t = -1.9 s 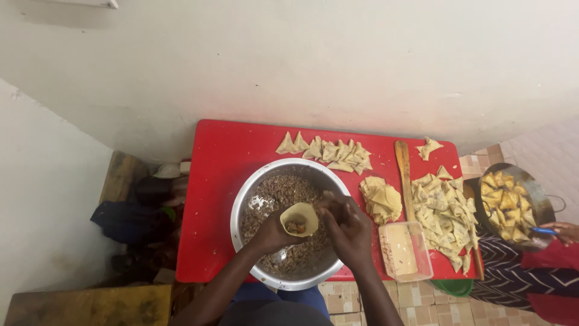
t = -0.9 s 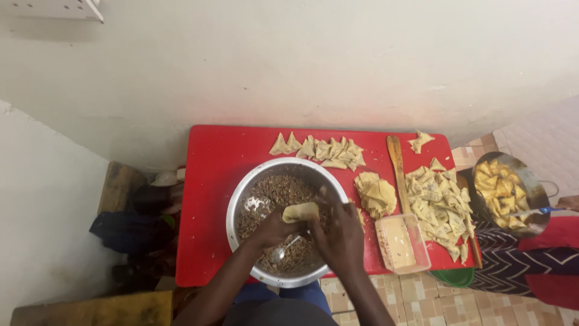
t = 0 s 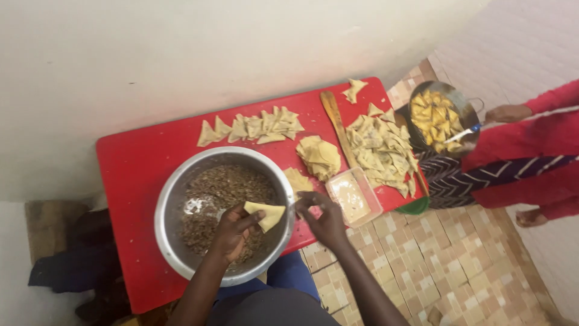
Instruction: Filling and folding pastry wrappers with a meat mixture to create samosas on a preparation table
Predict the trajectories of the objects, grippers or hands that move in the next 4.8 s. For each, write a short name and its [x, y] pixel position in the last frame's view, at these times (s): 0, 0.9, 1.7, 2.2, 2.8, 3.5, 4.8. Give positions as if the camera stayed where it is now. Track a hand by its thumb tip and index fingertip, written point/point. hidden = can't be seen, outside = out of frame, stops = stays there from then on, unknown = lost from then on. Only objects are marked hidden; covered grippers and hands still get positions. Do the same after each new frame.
samosa pastry wrapper: [266, 215] [275, 205] [262, 209] [275, 182] [240, 117] [231, 119] [231, 119]
samosa pastry wrapper: hidden hidden hidden hidden hidden [313, 153] [251, 186]
left hand: [262, 213]/[263, 208] [274, 209]/[274, 190] [257, 198]/[254, 180] [282, 177]/[267, 183] [255, 119]/[247, 114] [283, 215]/[289, 205] [239, 195]/[234, 188]
right hand: [297, 209]/[298, 196] [366, 206]/[362, 200] [259, 233]/[275, 204] [302, 210]/[307, 189] [328, 198]/[327, 195] [310, 163]/[316, 147] [259, 183]/[264, 167]

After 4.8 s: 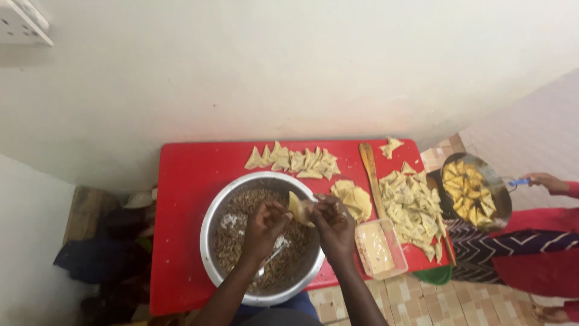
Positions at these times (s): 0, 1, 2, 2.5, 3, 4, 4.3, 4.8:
samosa pastry wrapper: [300, 209] [269, 233] [214, 226] [252, 228] [255, 243] [259, 235] [266, 234] [277, 236]
metal spoon: [269, 260] hidden [268, 248] [272, 224] hidden hidden hidden hidden
left hand: [289, 215]/[283, 208] [279, 258]/[272, 205] [227, 249]/[211, 202] [257, 251]/[251, 210] [256, 268]/[255, 226] [275, 247]/[280, 234] [284, 251]/[289, 240] [290, 248]/[293, 243]
right hand: [309, 208]/[316, 194] [274, 187]/[272, 190] [277, 245]/[281, 248] [280, 230]/[279, 235] [268, 237]/[272, 222] [275, 250]/[266, 220] [283, 251]/[278, 222] [288, 240]/[290, 227]

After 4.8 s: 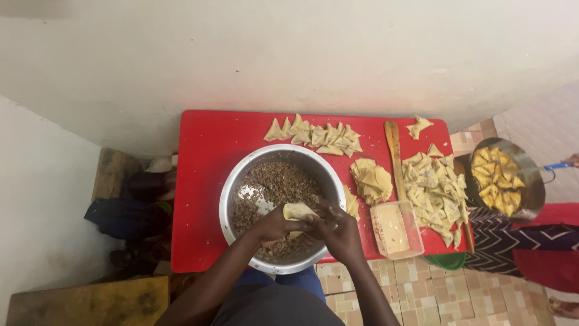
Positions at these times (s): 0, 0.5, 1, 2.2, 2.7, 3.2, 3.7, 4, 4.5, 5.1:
samosa pastry wrapper: [298, 213] [319, 214] [326, 209] [330, 214] [320, 206] [325, 212] [260, 121] [267, 132] [261, 132] [261, 132]
samosa pastry wrapper: hidden hidden hidden hidden hidden hidden hidden hidden [347, 203] [327, 200]
left hand: [311, 225]/[313, 221] [326, 195]/[333, 188] [327, 205]/[326, 197] [331, 218]/[335, 201] [318, 208]/[309, 181] [336, 209]/[335, 207] [272, 114]/[262, 121] [277, 119]/[268, 110] [303, 191]/[302, 182] [327, 204]/[330, 172]
right hand: [309, 217]/[311, 205] [320, 222]/[328, 206] [391, 249]/[384, 235] [322, 233]/[327, 204] [321, 216]/[335, 199] [334, 219]/[342, 206] [392, 234]/[395, 227] [362, 210]/[364, 205] [345, 193]/[342, 184] [346, 195]/[350, 181]

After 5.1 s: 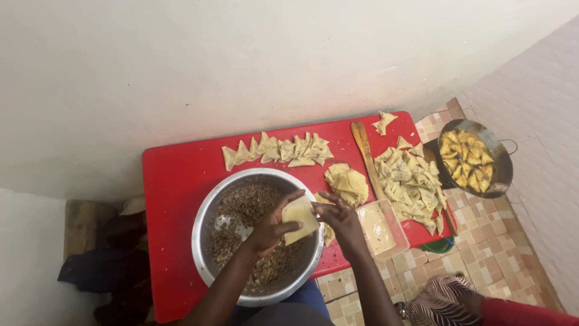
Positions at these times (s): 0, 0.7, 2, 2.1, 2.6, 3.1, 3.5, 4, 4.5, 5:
samosa pastry wrapper: [299, 219] [274, 221] [262, 244] [255, 239] [199, 239] [204, 235] [240, 232] [251, 251] [249, 233] [254, 235]
metal spoon: [266, 246] [266, 246] hidden hidden [262, 233] [276, 237] [278, 222] [250, 231] stops
left hand: [299, 224]/[298, 190] [273, 223]/[265, 211] [269, 257]/[264, 214] [257, 259]/[254, 215] [218, 259]/[203, 217] [218, 251]/[204, 216] [246, 251]/[239, 218] [258, 278]/[254, 230] [264, 254]/[259, 231] [269, 247]/[271, 233]
right hand: [316, 211]/[320, 194] [283, 208]/[286, 187] [262, 213]/[264, 207] [256, 195]/[257, 193] [271, 237]/[272, 241] [272, 241]/[279, 238] [268, 238]/[267, 237] [245, 237]/[256, 220] [269, 253]/[261, 249] [266, 250]/[248, 220]

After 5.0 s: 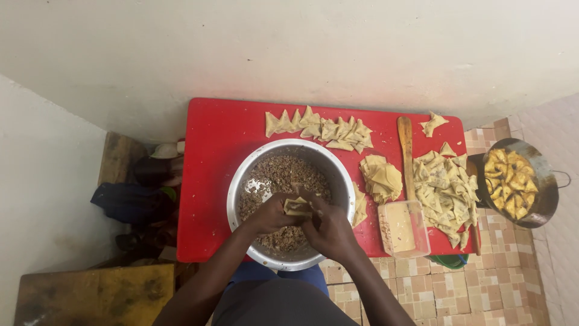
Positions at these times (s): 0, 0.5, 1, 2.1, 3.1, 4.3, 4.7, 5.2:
samosa pastry wrapper: [298, 206] [313, 218] [317, 207] [322, 219] [325, 207] [330, 208] [274, 104] [262, 124]
left hand: [308, 221]/[311, 208] [322, 239]/[324, 226] [323, 225]/[324, 215] [333, 182]/[349, 198] [339, 210]/[342, 197] [345, 222]/[335, 218] [286, 104]/[278, 102] [277, 122]/[269, 111]
right hand: [308, 223]/[298, 190] [309, 198]/[312, 185] [331, 205]/[326, 200] [329, 222]/[333, 205] [409, 247]/[403, 238] [339, 220]/[349, 205] [392, 228]/[398, 216] [358, 201]/[357, 183]

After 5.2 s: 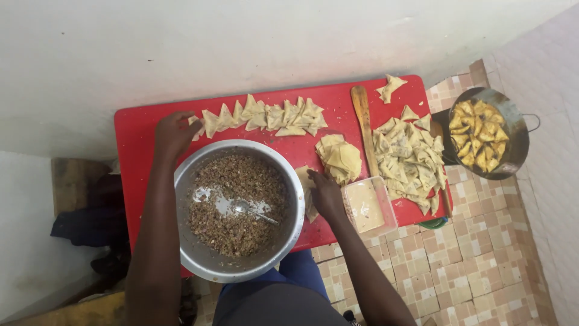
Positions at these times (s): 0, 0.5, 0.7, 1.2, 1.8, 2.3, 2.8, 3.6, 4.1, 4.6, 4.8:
samosa pastry wrapper: hidden [310, 138] [269, 205] [262, 210] [227, 233] [177, 213] [163, 201] [216, 211] [208, 216] [195, 215] [199, 217]
metal spoon: [252, 212] [252, 212] [252, 212] [252, 212] [247, 209] [244, 208] [250, 201] [219, 213] [218, 217] [251, 223] [233, 234]
left hand: [204, 125]/[195, 113] [262, 214]/[268, 196] [266, 213]/[268, 179] [249, 220]/[248, 197] [232, 244]/[228, 209] [192, 240]/[170, 186] [181, 217]/[159, 189] [219, 235]/[209, 193] [216, 237]/[212, 202] [208, 237]/[200, 208] [212, 237]/[208, 207]
right hand: [312, 189]/[308, 171] [317, 157]/[312, 146] [297, 193]/[299, 180] [265, 209]/[270, 192] [233, 210]/[229, 199] [255, 211]/[260, 207] [264, 198]/[258, 191] [228, 225]/[239, 221] [231, 226]/[237, 220] [252, 220]/[255, 214] [199, 213]/[211, 206]

